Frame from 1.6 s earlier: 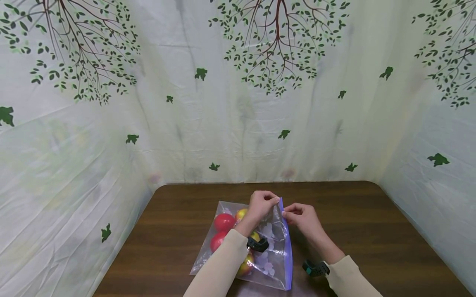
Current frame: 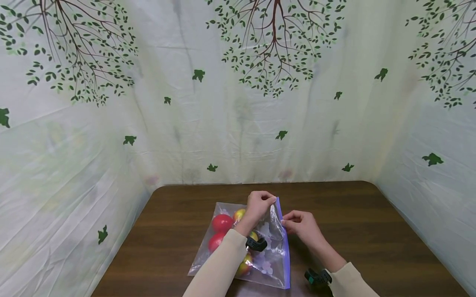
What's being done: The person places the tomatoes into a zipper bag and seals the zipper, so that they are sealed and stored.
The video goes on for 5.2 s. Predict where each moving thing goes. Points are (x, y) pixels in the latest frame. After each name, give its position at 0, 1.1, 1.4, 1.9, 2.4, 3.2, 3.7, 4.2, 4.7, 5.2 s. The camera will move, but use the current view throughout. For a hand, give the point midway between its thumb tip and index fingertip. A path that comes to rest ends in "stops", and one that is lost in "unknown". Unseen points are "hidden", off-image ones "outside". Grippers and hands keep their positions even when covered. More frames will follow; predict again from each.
right hand: (275, 221) (275, 227) (275, 230) (275, 233) (276, 237) (276, 240) (277, 242) (277, 245) (278, 249) (278, 252)

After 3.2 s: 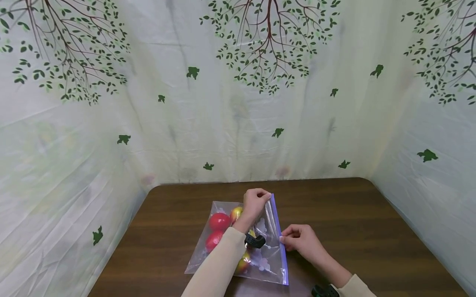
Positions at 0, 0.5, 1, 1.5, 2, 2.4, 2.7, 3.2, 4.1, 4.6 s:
right hand: (273, 238) (274, 241) (273, 243) (274, 247) (274, 251) (274, 253) (274, 255) (276, 258) (280, 266) (284, 263)

